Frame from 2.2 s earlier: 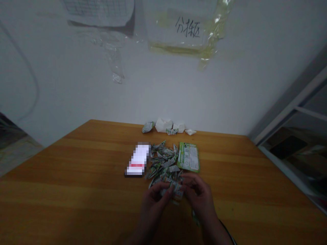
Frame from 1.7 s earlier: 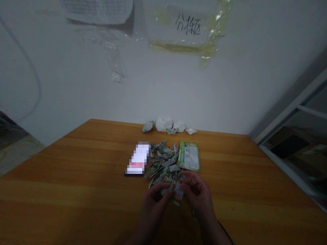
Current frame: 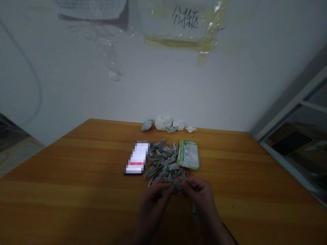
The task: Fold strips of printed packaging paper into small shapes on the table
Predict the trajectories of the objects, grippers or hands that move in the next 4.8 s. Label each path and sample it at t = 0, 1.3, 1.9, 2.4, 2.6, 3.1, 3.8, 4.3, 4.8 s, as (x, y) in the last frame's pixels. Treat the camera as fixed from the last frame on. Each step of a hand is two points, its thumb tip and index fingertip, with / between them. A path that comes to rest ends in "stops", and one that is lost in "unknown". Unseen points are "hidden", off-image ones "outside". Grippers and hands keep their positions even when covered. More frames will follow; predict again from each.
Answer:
printed packaging paper piece: (177, 186) (173, 188) (175, 197) (176, 187) (175, 181) (172, 187) (178, 179) stops
left hand: (174, 188)/(175, 187) (173, 182)/(169, 169) (175, 188)/(174, 197) (170, 182)/(169, 192) (168, 179)/(169, 187) (170, 179)/(172, 171) (175, 188)/(177, 172) (173, 183)/(177, 174) (172, 184)/(172, 170)
right hand: (181, 182)/(180, 187) (181, 184)/(181, 195) (176, 189)/(182, 201) (168, 196)/(170, 193) (174, 189)/(174, 189) (179, 189)/(171, 189) (179, 180)/(179, 188) (180, 180)/(179, 188) (180, 180)/(183, 186)

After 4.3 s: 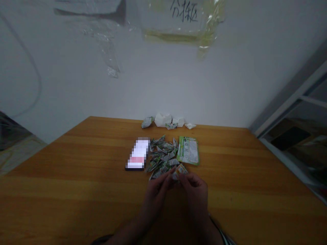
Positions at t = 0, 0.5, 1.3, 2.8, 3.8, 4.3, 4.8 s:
printed packaging paper piece: (178, 173) (178, 173) (178, 174) (175, 175) (174, 184) (173, 183) (171, 181)
left hand: (173, 177)/(176, 169) (172, 178)/(172, 165) (170, 173)/(169, 162) (172, 175)/(170, 176) (172, 179)/(174, 177) unknown
right hand: (180, 174)/(179, 182) (179, 174)/(182, 180) (176, 177)/(179, 160) (174, 179)/(174, 182) (177, 179)/(176, 178) (178, 185)/(174, 183) (174, 182)/(173, 174)

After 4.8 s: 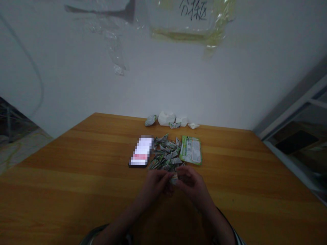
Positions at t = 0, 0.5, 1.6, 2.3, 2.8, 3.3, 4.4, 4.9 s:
printed packaging paper piece: (174, 179) (175, 177) (179, 178) (183, 177) (178, 174) (178, 172) (177, 177) (176, 176)
left hand: (177, 173)/(174, 187) (172, 169)/(174, 176) (175, 176)/(178, 182) (178, 187)/(181, 168) (175, 173)/(177, 169) (174, 172)/(177, 168) (171, 171)/(175, 168) (178, 180)/(178, 171)
right hand: (177, 181)/(176, 172) (176, 183)/(175, 170) (181, 176)/(176, 168) (183, 188)/(180, 165) (183, 174)/(179, 169) (187, 175)/(181, 176) (187, 177)/(181, 176) (181, 181)/(179, 170)

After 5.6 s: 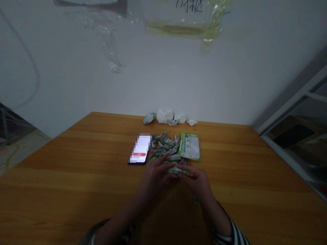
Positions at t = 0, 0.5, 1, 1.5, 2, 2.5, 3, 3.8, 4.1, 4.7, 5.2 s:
printed packaging paper piece: (178, 171) (176, 173) (174, 174) (175, 171) (175, 171) (176, 170) (175, 173) (175, 173) (172, 173) (168, 178) (171, 174)
left hand: (173, 173)/(175, 164) (170, 174)/(177, 170) (171, 175)/(174, 176) (175, 172)/(176, 175) (176, 170)/(173, 177) (174, 171)/(176, 175) (177, 175)/(180, 167) (172, 173)/(177, 162) (169, 164)/(174, 164) (170, 168)/(170, 169) (174, 169)/(175, 172)
right hand: (179, 174)/(177, 166) (182, 173)/(177, 172) (180, 173)/(177, 176) (178, 172)/(182, 176) (178, 172)/(175, 166) (178, 169)/(174, 165) (179, 170)/(175, 162) (184, 174)/(176, 171) (181, 176)/(172, 173) (177, 179)/(166, 176) (174, 176)/(173, 168)

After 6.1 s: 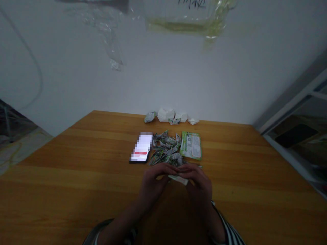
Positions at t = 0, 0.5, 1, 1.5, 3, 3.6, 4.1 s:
printed packaging paper piece: (178, 178) (181, 183) (175, 176) (178, 170) (178, 171) (176, 179) (178, 173)
left hand: (174, 174)/(176, 176) (174, 169)/(177, 169) (171, 169)/(170, 172) (174, 169)/(177, 172) (175, 168)/(174, 162) (178, 170)/(179, 175) (163, 158)/(171, 161)
right hand: (183, 177)/(180, 178) (186, 179)/(182, 182) (177, 177)/(175, 169) (184, 171)/(183, 171) (183, 169)/(183, 175) (179, 174)/(180, 171) (184, 170)/(186, 170)

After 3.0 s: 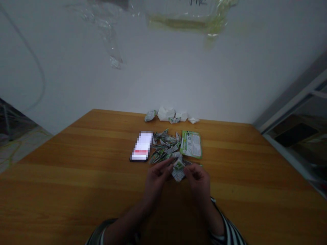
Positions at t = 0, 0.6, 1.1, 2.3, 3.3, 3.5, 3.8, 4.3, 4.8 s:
printed packaging paper piece: (178, 169) (177, 177) (179, 172) (176, 173) (177, 171) (176, 170) (178, 171) (178, 167) (178, 167)
left hand: (175, 167)/(175, 160) (179, 168)/(180, 173) (164, 157)/(172, 159) (174, 169)/(175, 163) (173, 172)/(176, 171) (171, 171)/(175, 169) (171, 174)/(176, 172) (172, 171)/(172, 170) (176, 168)/(169, 167)
right hand: (184, 167)/(184, 174) (180, 172)/(181, 169) (185, 168)/(186, 168) (179, 172)/(178, 165) (180, 173)/(178, 172) (181, 172)/(179, 170) (185, 173)/(183, 173) (183, 174)/(182, 174) (182, 166)/(186, 166)

